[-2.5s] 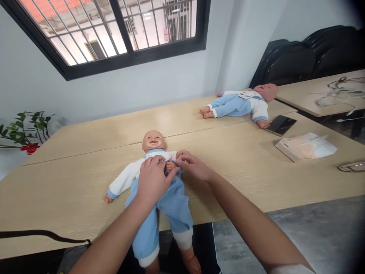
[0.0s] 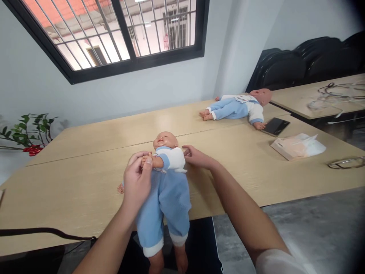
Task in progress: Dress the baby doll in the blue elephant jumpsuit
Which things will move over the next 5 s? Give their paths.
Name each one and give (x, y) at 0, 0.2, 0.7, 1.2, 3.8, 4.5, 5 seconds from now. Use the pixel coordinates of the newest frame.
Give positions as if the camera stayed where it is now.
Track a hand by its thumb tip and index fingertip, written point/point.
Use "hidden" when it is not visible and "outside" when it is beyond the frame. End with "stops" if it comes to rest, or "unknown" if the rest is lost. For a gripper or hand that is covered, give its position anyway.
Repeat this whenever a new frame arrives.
baby doll in blue and white outfit: (164, 181) (164, 180) (166, 180) (165, 173) (172, 157) (165, 159) (162, 161)
left hand: (150, 158)/(155, 161) (156, 159)/(161, 161) (159, 164)/(163, 166) (158, 156)/(163, 158) (156, 160)/(156, 160) (151, 187)/(153, 183) (187, 223)/(195, 214)
right hand: (179, 156)/(181, 152) (189, 161)/(188, 165) (186, 166)/(185, 168) (186, 164)/(184, 164) unknown

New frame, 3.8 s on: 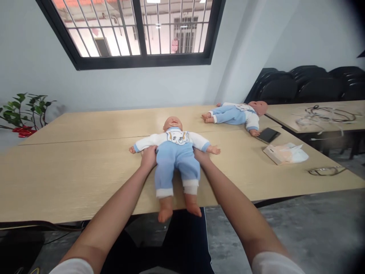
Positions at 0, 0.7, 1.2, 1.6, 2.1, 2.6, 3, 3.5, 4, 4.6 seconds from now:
left hand: (159, 153)/(159, 153) (156, 174)/(158, 170) (188, 209)/(197, 200) (187, 208)/(196, 200) (159, 193)/(161, 189) (163, 190)/(162, 189) (150, 177)/(149, 173) (150, 146)/(145, 137) (146, 147)/(144, 139) (160, 149)/(161, 135)

